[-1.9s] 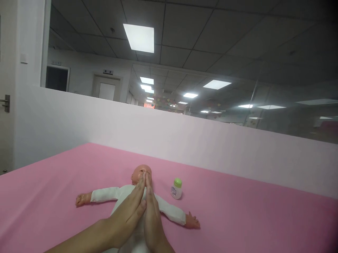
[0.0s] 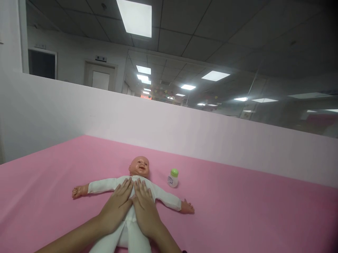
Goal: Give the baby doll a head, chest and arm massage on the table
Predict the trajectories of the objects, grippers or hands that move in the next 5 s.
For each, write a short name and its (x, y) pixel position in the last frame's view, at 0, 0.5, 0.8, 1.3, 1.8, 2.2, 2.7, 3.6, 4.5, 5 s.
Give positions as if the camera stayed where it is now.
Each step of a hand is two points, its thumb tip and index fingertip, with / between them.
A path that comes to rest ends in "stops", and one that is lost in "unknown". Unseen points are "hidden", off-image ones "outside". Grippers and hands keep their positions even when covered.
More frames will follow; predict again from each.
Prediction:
left hand: (133, 196)/(133, 182) (128, 193)/(127, 181) (124, 189)/(123, 185) (130, 200)/(134, 182) (131, 197)/(131, 183) (126, 194)/(121, 182) (122, 182)/(126, 180) (128, 196)/(127, 182) (131, 201)/(135, 182) (133, 200)/(133, 181)
right hand: (135, 195)/(135, 181) (139, 194)/(144, 181) (142, 196)/(149, 183) (133, 203)/(132, 185) (134, 197)/(136, 183) (138, 195)/(147, 183) (152, 187)/(147, 193) (136, 195)/(141, 181) (136, 195)/(136, 181) (137, 195)/(141, 181)

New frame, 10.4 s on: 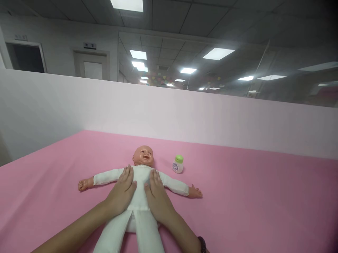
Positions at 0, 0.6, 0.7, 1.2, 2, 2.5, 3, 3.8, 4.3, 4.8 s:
left hand: (136, 181)/(131, 168) (140, 183)/(145, 175) (141, 185)/(143, 169) (140, 183)/(139, 170) (135, 179)/(130, 169) (124, 172)/(117, 184) (122, 168)/(120, 177) (125, 177)/(123, 167) (116, 175)/(110, 177) (105, 179)/(106, 175)
right hand: (146, 183)/(152, 171) (146, 180)/(140, 174) (141, 185)/(139, 172) (141, 184)/(140, 171) (150, 185)/(155, 174) (165, 175)/(165, 181) (175, 168)/(175, 175) (162, 181)/(164, 171) (175, 183)/(179, 176) (185, 201)/(185, 181)

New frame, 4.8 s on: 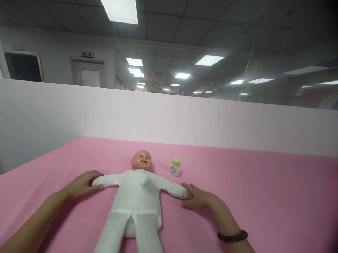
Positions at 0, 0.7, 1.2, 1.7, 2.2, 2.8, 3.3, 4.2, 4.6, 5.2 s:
left hand: (104, 185)/(105, 181) (98, 184)/(100, 178) (102, 171)/(101, 162) unknown
right hand: (183, 204)/(183, 183) (192, 195)/(187, 188) (191, 184)/(185, 176) (186, 178)/(183, 177) (183, 174)/(179, 170) (151, 194)/(146, 179) (148, 205)/(135, 192) (174, 169)/(176, 159) (187, 174)/(187, 172) (185, 177)/(187, 176)

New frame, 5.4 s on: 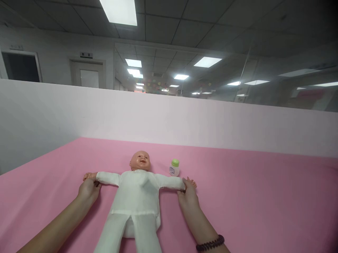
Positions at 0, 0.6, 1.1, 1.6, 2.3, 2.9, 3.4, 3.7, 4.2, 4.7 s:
left hand: (99, 181)/(94, 175) (100, 178)/(96, 174) (108, 168)/(105, 164) (123, 186)/(127, 173) (127, 191)/(135, 179) (105, 168)/(100, 167) (101, 179)/(98, 177) (101, 179)/(98, 177) (112, 174)/(111, 166) (122, 193)/(132, 184)
right hand: (183, 178)/(185, 176) (183, 180)/(184, 180) (180, 173)/(183, 169) (151, 195)/(142, 184) (145, 204)/(131, 191) (181, 171)/(185, 169) (183, 183)/(187, 178) (184, 183)/(186, 179) (169, 177)/(173, 169) (152, 207)/(144, 193)

